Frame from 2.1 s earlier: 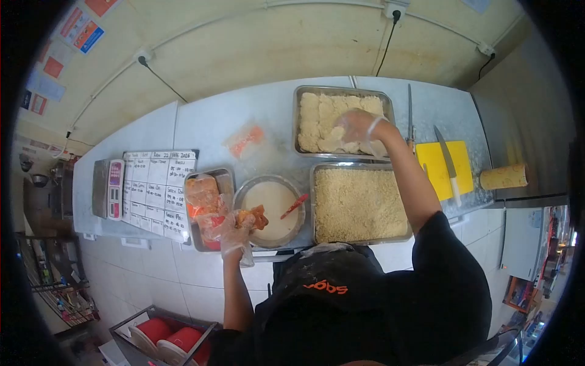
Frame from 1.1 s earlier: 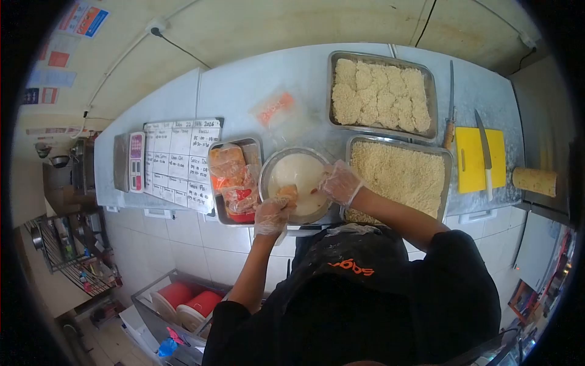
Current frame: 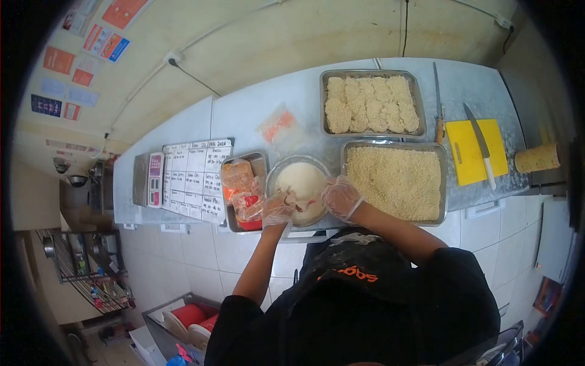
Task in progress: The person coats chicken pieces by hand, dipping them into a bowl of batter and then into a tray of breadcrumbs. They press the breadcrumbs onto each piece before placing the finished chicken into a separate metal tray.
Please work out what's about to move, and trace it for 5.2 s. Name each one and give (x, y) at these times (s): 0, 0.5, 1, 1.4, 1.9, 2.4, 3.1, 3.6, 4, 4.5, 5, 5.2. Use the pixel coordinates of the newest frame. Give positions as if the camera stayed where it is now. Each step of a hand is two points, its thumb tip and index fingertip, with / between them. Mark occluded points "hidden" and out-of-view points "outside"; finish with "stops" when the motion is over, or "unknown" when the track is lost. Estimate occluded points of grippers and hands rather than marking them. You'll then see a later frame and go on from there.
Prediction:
chicken piece: (294, 200) (280, 197) (307, 193) (392, 184) hidden hidden hidden hidden (386, 179) (373, 175) hidden hidden
red-handled spoon: (316, 200) (323, 186) stops
left hand: (295, 200)/(288, 199) (282, 197)/(274, 192) (315, 194)/(313, 187) (357, 189)/(354, 183) (247, 187)/(246, 192) (245, 179)/(244, 170) (252, 185)/(244, 180) (243, 191)/(242, 191) (253, 190)/(249, 188) (247, 192)/(246, 188) (240, 195)/(239, 184) (237, 192)/(234, 186)
right hand: (327, 201)/(327, 199) (417, 176)/(427, 164) (451, 192)/(452, 190) (414, 203)/(425, 187) (415, 170)/(411, 155) (370, 200)/(372, 169) (377, 195)/(377, 162) (383, 192)/(385, 179) (384, 198)/(378, 183) (407, 202)/(415, 180) (374, 178)/(382, 158) (356, 185)/(371, 158)

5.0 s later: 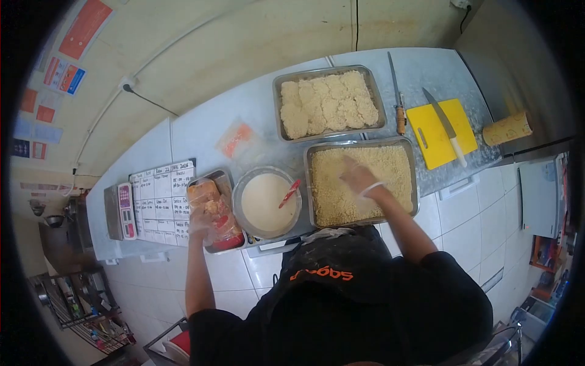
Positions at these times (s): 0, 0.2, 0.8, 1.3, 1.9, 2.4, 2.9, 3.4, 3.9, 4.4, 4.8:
chicken piece: hidden hidden hidden (353, 178) (384, 169) (327, 112) (317, 118) stops
chicken piece: hidden hidden (194, 224) (226, 209) (238, 205) (234, 204) (233, 190) (257, 214) (249, 206) (257, 213) (246, 210)
red-handled spoon: (289, 194) (289, 194) (289, 194) (289, 194) (289, 194) (289, 194) (289, 194) (284, 198) (285, 199) (287, 208) (294, 191)
left hand: (209, 216)/(206, 205) (204, 214)/(201, 208) (168, 218)/(181, 209) (219, 196)/(217, 190) (234, 207)/(223, 200) (237, 205)/(230, 202) (231, 194)/(226, 188) (260, 218)/(256, 215) (264, 216)/(256, 211) (266, 221)/(261, 207) (246, 208)/(241, 208)
right hand: (339, 179)/(345, 157) (322, 188)/(333, 158) (352, 181)/(357, 161) (349, 176)/(355, 177) (391, 177)/(391, 164) (331, 115)/(323, 102) (306, 108)/(304, 99) (289, 193)/(290, 193) (290, 195)/(290, 196) (296, 207)/(295, 205) (309, 185)/(312, 181)

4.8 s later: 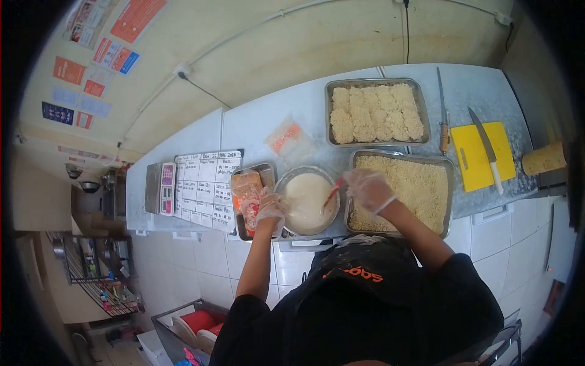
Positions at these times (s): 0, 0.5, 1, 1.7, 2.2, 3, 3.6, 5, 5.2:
chicken piece: (285, 205) (279, 203) (391, 192) hidden hidden hidden (386, 195) hidden hidden
left hand: (286, 202)/(281, 202) (276, 206)/(271, 202) (376, 194)/(373, 186) (268, 200)/(268, 189) (244, 200)/(242, 194) (264, 205)/(265, 193) (263, 209)/(266, 195) (292, 225)/(306, 207) (308, 221)/(327, 202)
right hand: (349, 189)/(352, 185) (453, 206)/(455, 207) (444, 207)/(453, 193) (424, 184)/(422, 171) (380, 209)/(379, 182) (389, 200)/(391, 173) (389, 210)/(387, 191) (380, 196)/(391, 169) (371, 200)/(382, 171)

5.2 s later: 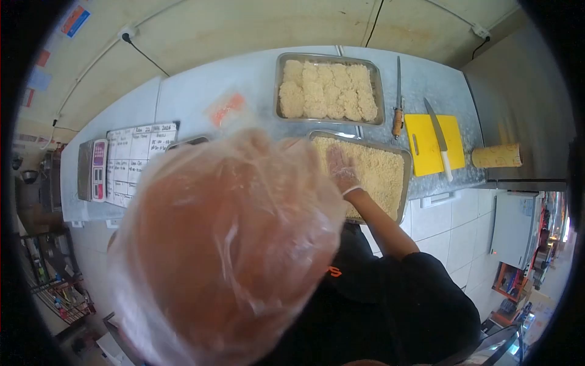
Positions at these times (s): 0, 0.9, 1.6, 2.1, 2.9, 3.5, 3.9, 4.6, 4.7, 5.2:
chicken piece: hidden hidden hidden hidden (359, 174) (390, 162) (361, 101) (336, 88) stops
chicken piece: hidden (220, 174) (239, 185) (244, 189) (258, 189) (247, 184) (235, 183) (250, 163) (251, 160) (261, 174)
left hand: (285, 208)/(310, 182) (226, 168)/(217, 158) (236, 178)/(235, 175) (234, 171)/(243, 171) (265, 179)/(263, 176) (252, 177)/(248, 174) (232, 180)/(226, 175) (244, 161)/(240, 159) (246, 158)/(243, 154) (259, 178)/(252, 172)
right hand: (320, 180)/(332, 149) (380, 195)/(388, 179) (324, 178)/(337, 152) (350, 177)/(359, 156) (359, 171)/(368, 163) (399, 169)/(398, 153) (374, 103)/(369, 84) (331, 87)/(335, 72) (312, 98)/(312, 86) (270, 176)/(268, 164)

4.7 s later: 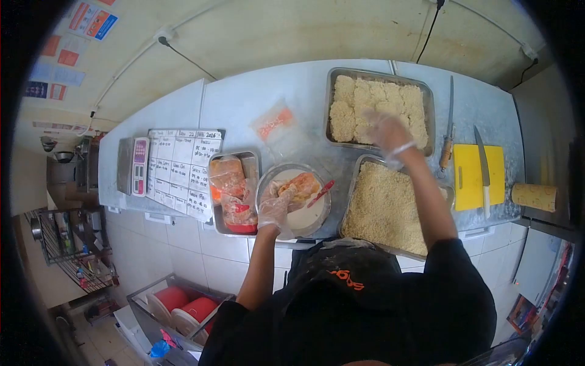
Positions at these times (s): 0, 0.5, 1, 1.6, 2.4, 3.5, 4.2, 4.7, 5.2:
chicken piece: (298, 189) (307, 204) (296, 220) (276, 217) (290, 211) (290, 209) (284, 214) (279, 213) (274, 200)
red-handled spoon: (321, 193) hidden hidden (313, 204) (322, 211) (321, 216) (310, 212) (314, 219) (320, 199)
left hand: (293, 188)/(289, 181) (304, 209)/(298, 199) (293, 230)/(297, 221) (277, 223)/(271, 211) (289, 209)/(287, 195) (282, 209)/(278, 201) (289, 226)/(282, 215) (282, 218)/(278, 209) (272, 205)/(267, 194)
right hand: (364, 130)/(365, 115) (315, 212)/(315, 198) (305, 223)/(296, 211) (309, 212)/(304, 204) (331, 219)/(331, 216) (327, 223)/(333, 219) (320, 218)/(323, 215) (324, 225)/(328, 220) (438, 223)/(448, 221)

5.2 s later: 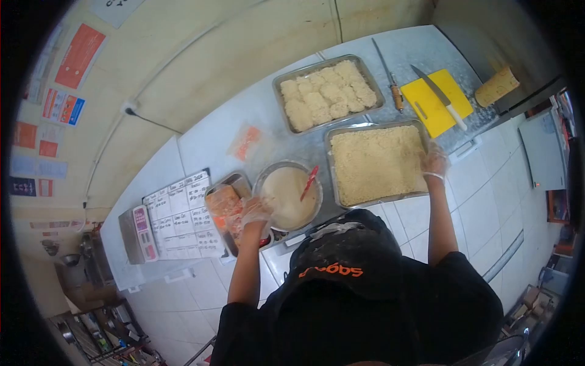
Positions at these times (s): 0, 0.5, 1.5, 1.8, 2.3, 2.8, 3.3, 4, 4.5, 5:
chicken piece: (271, 205) (286, 190) hidden hidden hidden (362, 165) (364, 159) hidden hidden (370, 161)
chicken piece: hidden hidden hidden hidden hidden hidden (222, 216) (260, 218) (285, 207) (289, 198)
left hand: (271, 208)/(263, 201) (297, 193)/(286, 184) (230, 216)/(228, 214) (221, 223)/(221, 222) (245, 221)/(241, 216) (241, 230)/(242, 218) (217, 212)/(212, 209) (252, 208)/(250, 202) (284, 198)/(290, 201) (284, 192)/(289, 191)
right hand: (418, 150)/(428, 145) (427, 152)/(429, 148) (386, 151)/(379, 137) (365, 174)/(357, 151) (354, 182)/(345, 158) (368, 182)/(356, 168) (390, 183)/(381, 174) (346, 175)/(350, 146) (352, 172)/(354, 144) (367, 152)/(366, 156)

